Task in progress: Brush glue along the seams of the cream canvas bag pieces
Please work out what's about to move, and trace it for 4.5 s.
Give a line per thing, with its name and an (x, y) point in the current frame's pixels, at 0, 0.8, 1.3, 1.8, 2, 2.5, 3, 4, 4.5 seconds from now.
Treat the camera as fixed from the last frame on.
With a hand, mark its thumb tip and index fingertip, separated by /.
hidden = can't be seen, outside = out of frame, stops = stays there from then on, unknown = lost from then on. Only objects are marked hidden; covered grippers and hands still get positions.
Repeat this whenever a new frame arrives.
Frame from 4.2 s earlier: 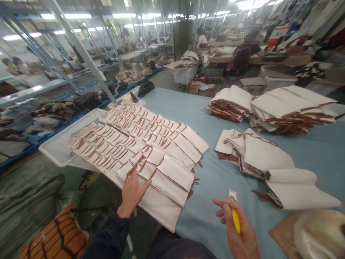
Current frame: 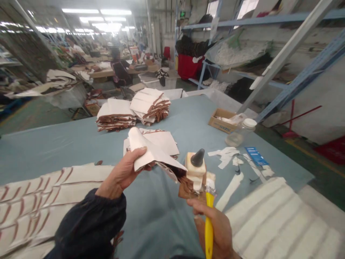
yellow-handled glue brush: (209, 219) (170, 240) (199, 223) (208, 234) (202, 246) (215, 228) (219, 192) (214, 189) (208, 197)
cream canvas bag piece with brown trim: (153, 155) (122, 235) (159, 244) (160, 227) (157, 226) (146, 245) (152, 234) (150, 234) (151, 237)
left hand: (148, 148)/(148, 150) (132, 239)/(137, 235) (107, 230)/(117, 218) (110, 230)/(121, 217) (113, 234)/(120, 220) (120, 247)/(127, 238) (140, 246)/(137, 236) (142, 245)/(142, 237) (147, 244)/(148, 239)
right hand: (194, 216)/(192, 208) (154, 247)/(152, 233) (177, 216)/(179, 215) (187, 219)/(192, 216) (180, 230)/(187, 223) (212, 228)/(204, 219) (225, 187)/(212, 189) (216, 185)/(209, 188) (206, 199)/(203, 194)

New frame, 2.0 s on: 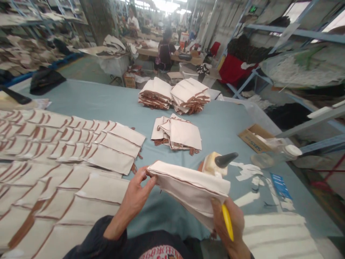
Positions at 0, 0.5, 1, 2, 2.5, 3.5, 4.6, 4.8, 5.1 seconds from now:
yellow-handled glue brush: (226, 218) (231, 215) (237, 193) (229, 189) (224, 192) (247, 199) (228, 211) (226, 202) (230, 204)
cream canvas bag piece with brown trim: (189, 189) (169, 199) (169, 196) (169, 195) (172, 197) (194, 191) (184, 189) (183, 187) (182, 186)
left hand: (156, 177)/(156, 172) (154, 190)/(154, 188) (160, 199)/(156, 192) (164, 199)/(161, 194) (171, 199)/(168, 197) (180, 198)/(186, 206) (174, 205)/(175, 222) (175, 203)/(179, 217) (176, 200)/(181, 213)
right hand: (212, 199)/(210, 199) (230, 213)/(220, 205) (246, 191)/(229, 189) (235, 187)/(224, 188) (222, 193)/(220, 189) (257, 186)/(244, 196) (231, 198)/(217, 208) (230, 189)/(219, 199) (234, 188)/(222, 199)

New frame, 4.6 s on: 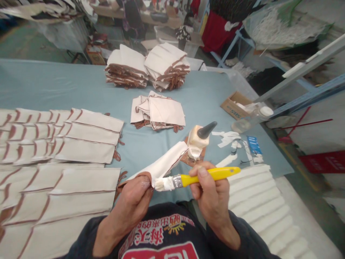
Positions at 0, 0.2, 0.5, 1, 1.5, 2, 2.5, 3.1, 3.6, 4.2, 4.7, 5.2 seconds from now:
yellow-handled glue brush: (195, 178) (194, 170) (198, 171) (209, 167) (203, 182) (199, 200) (217, 206) (205, 170) (219, 216) (206, 224) (213, 202) (205, 219)
cream canvas bag piece with brown trim: (159, 167) (158, 165) (157, 164) (167, 172) (170, 189) (168, 195) (168, 198) (166, 195) (163, 203) (158, 188) (163, 197) (159, 209)
left hand: (149, 183)/(150, 199) (149, 182)/(154, 193) (151, 179)/(157, 189) (156, 170)/(156, 172) (160, 185)/(155, 185) (162, 191)/(157, 186) (157, 201)/(152, 191) (148, 209)/(151, 207) (144, 209)/(150, 215) (151, 204)/(157, 213) (152, 209)/(164, 205) (153, 215)/(160, 203)
right hand: (197, 165)/(186, 178) (197, 157)/(189, 169) (201, 156)/(192, 168) (215, 157)/(203, 168) (197, 184)/(188, 183) (194, 196)/(184, 196) (206, 210)/(194, 202) (198, 166)/(190, 160) (218, 204)/(200, 204) (202, 214)/(187, 220) (219, 193)/(202, 198) (216, 206)/(198, 212)

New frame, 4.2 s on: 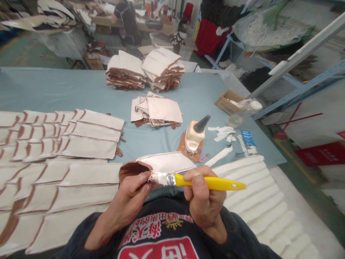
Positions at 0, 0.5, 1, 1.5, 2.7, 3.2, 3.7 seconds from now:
yellow-handled glue brush: (197, 181) (203, 168) (196, 179) (204, 191) (198, 146) (200, 185) (198, 167)
cream canvas bag piece with brown trim: (159, 168) (163, 174) (160, 182) (171, 197) (172, 176) (164, 184) (160, 161)
left hand: (153, 179)/(158, 188) (154, 182)/(164, 181) (155, 185)/(160, 179) (166, 193)/(170, 182) (159, 194)/(166, 204) (156, 185)/(165, 190) (160, 172)/(166, 178)
right hand: (194, 175)/(183, 181) (207, 160)/(195, 168) (204, 167)/(191, 177) (198, 187)/(189, 187) (195, 142)/(188, 140) (195, 183)/(184, 185) (194, 161)/(184, 166)

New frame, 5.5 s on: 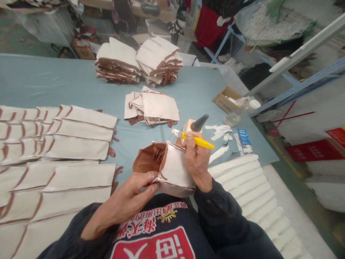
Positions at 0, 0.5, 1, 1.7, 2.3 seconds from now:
yellow-handled glue brush: (193, 140) (196, 184) (195, 187) (194, 192) (213, 181)
cream canvas bag piece with brown trim: (170, 168) (163, 181) (159, 179) (160, 173) (175, 192)
left hand: (158, 182)/(160, 193) (151, 184)/(159, 194) (150, 189)/(154, 204) (155, 187)/(161, 195) (166, 198)/(176, 188)
right hand: (192, 137)/(186, 137) (196, 177)/(184, 183) unknown

